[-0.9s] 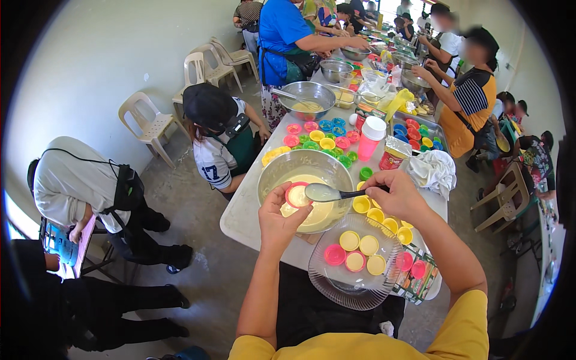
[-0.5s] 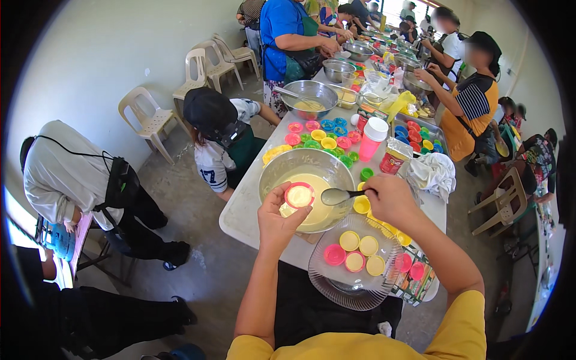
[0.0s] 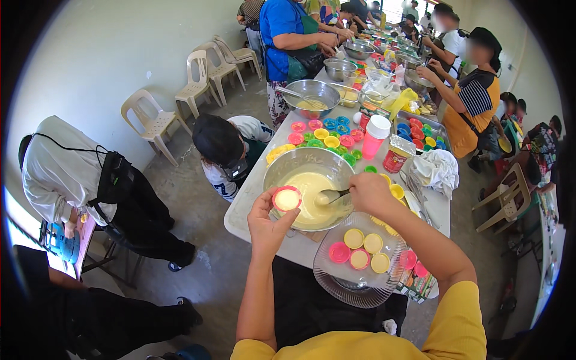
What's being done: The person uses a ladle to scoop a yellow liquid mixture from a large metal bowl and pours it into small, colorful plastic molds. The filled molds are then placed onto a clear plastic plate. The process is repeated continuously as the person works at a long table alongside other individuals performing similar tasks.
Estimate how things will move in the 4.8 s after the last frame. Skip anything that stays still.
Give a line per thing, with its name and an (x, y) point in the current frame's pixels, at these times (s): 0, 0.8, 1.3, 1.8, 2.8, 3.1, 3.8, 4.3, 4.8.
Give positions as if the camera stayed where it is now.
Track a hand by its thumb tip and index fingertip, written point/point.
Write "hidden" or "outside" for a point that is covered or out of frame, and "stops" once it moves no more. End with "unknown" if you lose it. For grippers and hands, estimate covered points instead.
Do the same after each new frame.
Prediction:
metal spoon with black handle: (339, 193) (379, 195) (345, 172) (347, 172) (340, 176) (339, 175) (346, 185) (357, 194) (339, 197)
small pink plastic mold: (287, 199) (301, 199) (312, 192) (311, 193) (311, 194) (309, 195) (308, 196) (306, 196) (304, 203)
left hand: (298, 210)/(279, 188) (311, 209)/(292, 187) (322, 204)/(305, 182) (322, 204)/(304, 181) (319, 206)/(301, 184) (318, 206)/(300, 183) (318, 207)/(299, 184) (317, 208)/(298, 184) (314, 215)/(295, 191)
right hand: (355, 191)/(356, 191) (397, 193)/(395, 191) (380, 183)/(375, 172) (379, 198)/(373, 178) (374, 200)/(368, 181) (371, 202)/(367, 183) (369, 189)/(368, 184) (377, 195)/(376, 193) (360, 214)/(356, 204)

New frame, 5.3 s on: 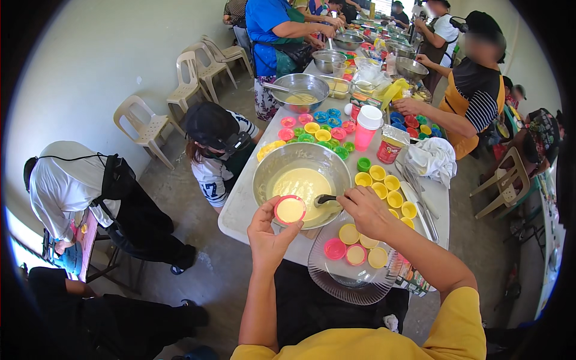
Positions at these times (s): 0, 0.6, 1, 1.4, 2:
small pink plastic mold: (302, 213) (312, 227) (342, 251) (356, 258) (370, 254)
right hand: (356, 212)/(341, 200) (371, 210)/(360, 184) (355, 260)/(362, 218) (351, 268)/(365, 227) (365, 265)/(379, 224)

